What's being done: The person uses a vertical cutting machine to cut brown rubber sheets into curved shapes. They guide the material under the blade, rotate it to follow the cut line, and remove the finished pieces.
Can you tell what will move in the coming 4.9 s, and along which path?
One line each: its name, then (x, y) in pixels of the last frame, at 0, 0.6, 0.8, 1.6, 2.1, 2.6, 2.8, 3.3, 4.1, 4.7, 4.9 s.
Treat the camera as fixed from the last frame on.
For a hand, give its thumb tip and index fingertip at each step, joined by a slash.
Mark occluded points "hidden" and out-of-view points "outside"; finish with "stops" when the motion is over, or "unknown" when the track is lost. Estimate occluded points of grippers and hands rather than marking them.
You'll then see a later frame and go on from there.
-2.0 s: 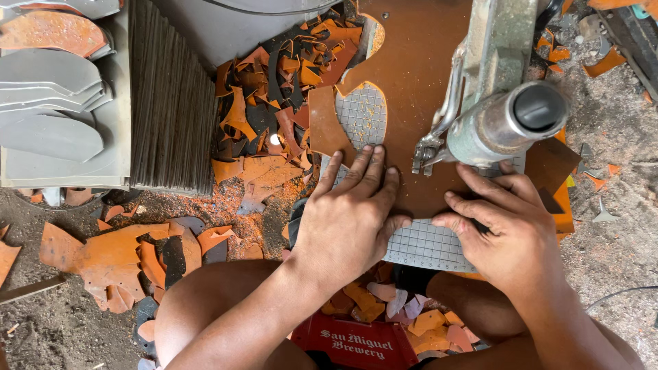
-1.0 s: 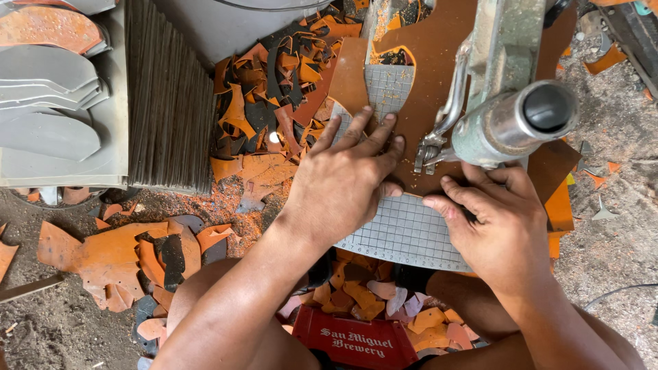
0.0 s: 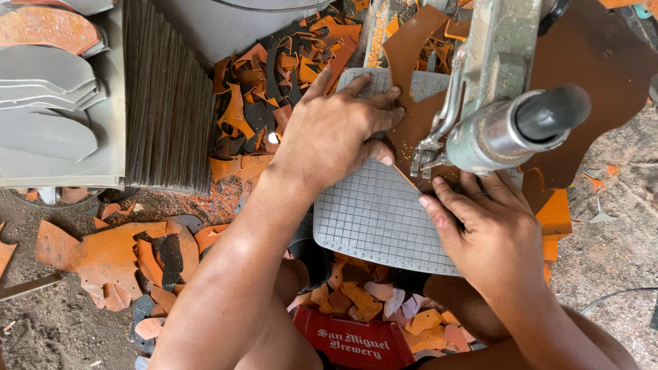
large brown rubber sheet: (565, 72) (580, 86) (582, 129) (598, 223) (577, 267) (569, 251) (569, 242) (569, 223) (513, 195) (511, 184) (514, 179)
left hand: (387, 163)/(402, 118) (390, 141)/(401, 84) (392, 140)/(399, 81) (418, 269)/(394, 196) (375, 271)/(379, 201) (375, 258)/(383, 195) (375, 253)/(382, 190) (380, 241)/(383, 179) (387, 193)/(378, 149) (348, 216)/(362, 212) (337, 140)/(385, 101)
right hand: (424, 202)/(438, 180) (456, 211)/(447, 185) (458, 208)/(452, 189) (444, 206)/(469, 159) (435, 209)/(477, 174) (436, 199)/(482, 166) (437, 192)/(492, 166) (433, 178)/(478, 123) (532, 110)/(547, 114) (369, 230)/(395, 199) (359, 236)/(387, 195)

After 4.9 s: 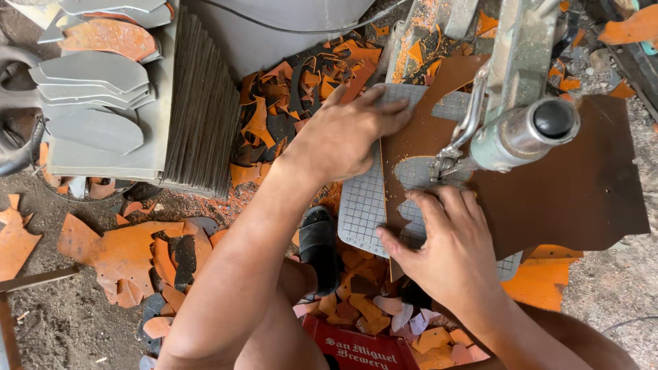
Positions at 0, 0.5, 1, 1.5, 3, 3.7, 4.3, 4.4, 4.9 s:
large brown rubber sheet: (535, 185) (445, 90) (439, 79) (436, 74) (354, 77) (333, 84) (316, 102) (315, 106) (305, 115)
left hand: (366, 142)/(414, 109) (360, 198)/(369, 191) (387, 182)/(398, 148) (391, 179)/(399, 150) (402, 194)/(397, 168) (408, 192)/(398, 173) (417, 193)/(401, 179) (417, 193)/(401, 179) (424, 194)/(404, 178)
right hand: (382, 233)/(412, 196) (471, 245)/(479, 200) (471, 209)/(475, 179) (468, 202)/(479, 175) (479, 135)/(486, 111) (473, 111)/(475, 93) (470, 92)/(471, 80) (470, 91)/(470, 79) (473, 79)/(473, 72)

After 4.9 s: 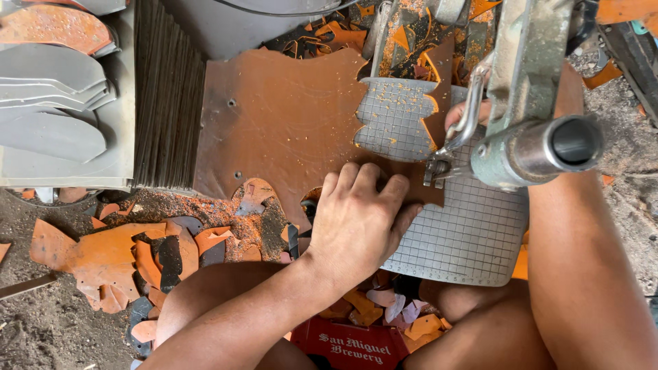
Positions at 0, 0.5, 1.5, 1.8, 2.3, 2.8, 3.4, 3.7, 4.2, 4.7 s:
large brown rubber sheet: (288, 123) (319, 154) (318, 265) (322, 271) (328, 271) (331, 266) (334, 258) (339, 256) (346, 257) (358, 263)
left hand: (417, 208)/(396, 191) (316, 159)/(293, 89) (273, 261)/(254, 242) (276, 265)/(264, 251) (283, 270)/(278, 254) (282, 253)/(275, 242) (289, 249)/(277, 244) (290, 250)/(284, 241) (297, 253)/(294, 245) (302, 268)/(277, 223)
right hand: (465, 80)/(464, 73) (446, 218)/(462, 197) (441, 270)/(459, 230) (428, 293)/(434, 250) (442, 277)/(442, 238) (442, 261)/(441, 220) (445, 246)/(466, 197) (447, 236)/(468, 189) (450, 214)/(469, 181) (453, 200)/(462, 175)

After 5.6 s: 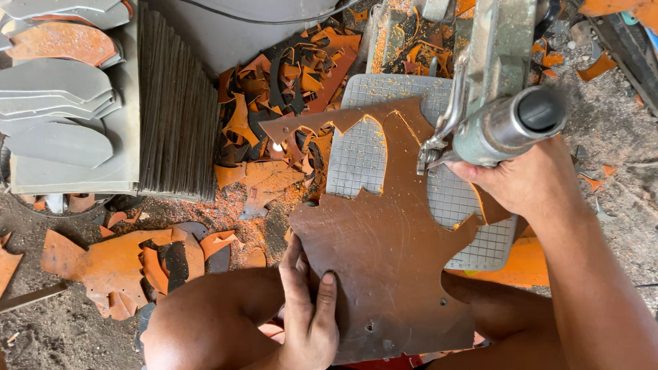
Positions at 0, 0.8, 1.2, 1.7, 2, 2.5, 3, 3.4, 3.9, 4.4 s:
large brown rubber sheet: (386, 252) (406, 254) (418, 246) (417, 230) (416, 234) (417, 230) (417, 229) (423, 226) (431, 224) (443, 215)
left hand: (327, 280)/(296, 237) (411, 369)/(381, 267) (433, 367)/(407, 281) (455, 345)/(450, 295) (430, 350)/(421, 301) (409, 326)/(417, 300) (404, 319)/(415, 296) (424, 320)/(429, 300) (443, 315)/(451, 291) (476, 313)/(470, 296)
right hand: (452, 169)/(473, 135) (459, 161)/(465, 144) (461, 160)/(468, 145) (445, 247)/(467, 191) (437, 262)/(461, 216) (434, 259)/(464, 216) (432, 252)/(460, 209) (443, 240)/(463, 201) (459, 226)/(469, 189) (479, 228)/(484, 199)

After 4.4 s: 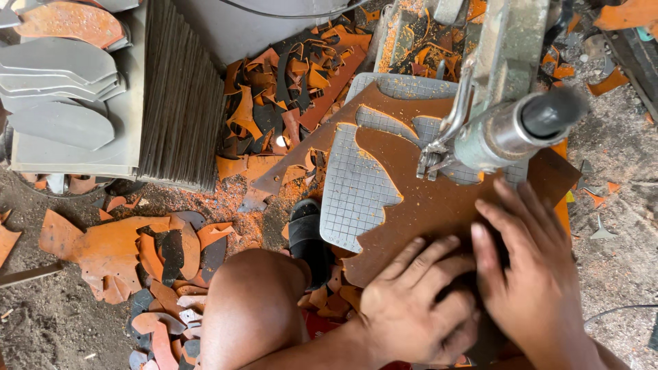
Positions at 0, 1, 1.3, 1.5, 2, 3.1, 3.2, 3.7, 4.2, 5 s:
large brown rubber sheet: (442, 216) (492, 196) (483, 209) (485, 206) (488, 198) (517, 178) (529, 174) (533, 169) (544, 196) (496, 272)
small curved brown rubber piece: hidden hidden hidden hidden hidden (412, 140) (402, 171) hidden hidden hidden
jagged brown rubber offcut strip: hidden hidden hidden hidden hidden (369, 67) (369, 67) (369, 67) (376, 36) hidden
left hand: (468, 316)/(463, 298) (388, 199)/(379, 177) (394, 200)/(381, 176) (395, 197)/(382, 171) (397, 189)/(384, 164) (391, 162)/(384, 145) (367, 192)/(370, 175) (382, 145)/(387, 122) (351, 122)/(342, 103) (389, 211)/(374, 195)
right hand: (478, 231)/(485, 202) (448, 241)/(480, 200) (440, 246)/(478, 186) (441, 243)/(482, 181) (446, 226)/(485, 173) (456, 198)/(496, 144) (456, 210)/(501, 156) (450, 205)/(499, 176) (574, 189)/(635, 168) (560, 219)/(560, 192)

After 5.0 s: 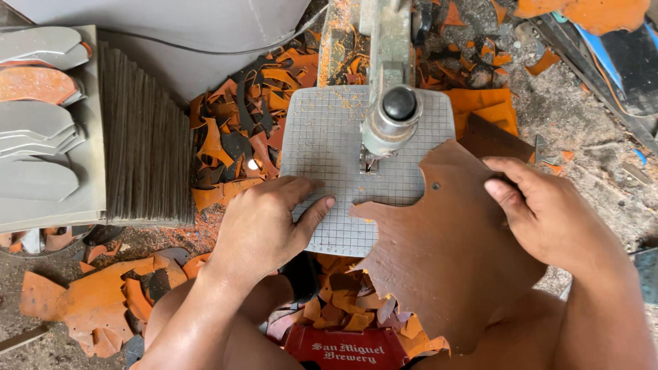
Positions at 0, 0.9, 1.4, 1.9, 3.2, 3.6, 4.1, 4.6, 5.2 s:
large brown rubber sheet: (447, 247) (439, 235) (436, 233) (436, 228) (439, 216) (420, 217) (419, 209) (418, 207) (409, 205)
left hand: (328, 205)/(315, 194) (331, 219)/(321, 199) (336, 220)/(326, 198) (333, 218)/(323, 198) (378, 290)/(375, 223) (360, 263)/(357, 225) (364, 262)/(364, 229) (368, 253)/(363, 223) (361, 250)/(360, 221)
right hand: (488, 186)/(485, 162) (483, 173)/(478, 162) (478, 176)/(483, 163) (490, 174)/(487, 164) (462, 273)/(469, 221) (417, 207)/(426, 163) (420, 197)/(427, 157) (420, 192)/(428, 153) (415, 186)/(416, 146)

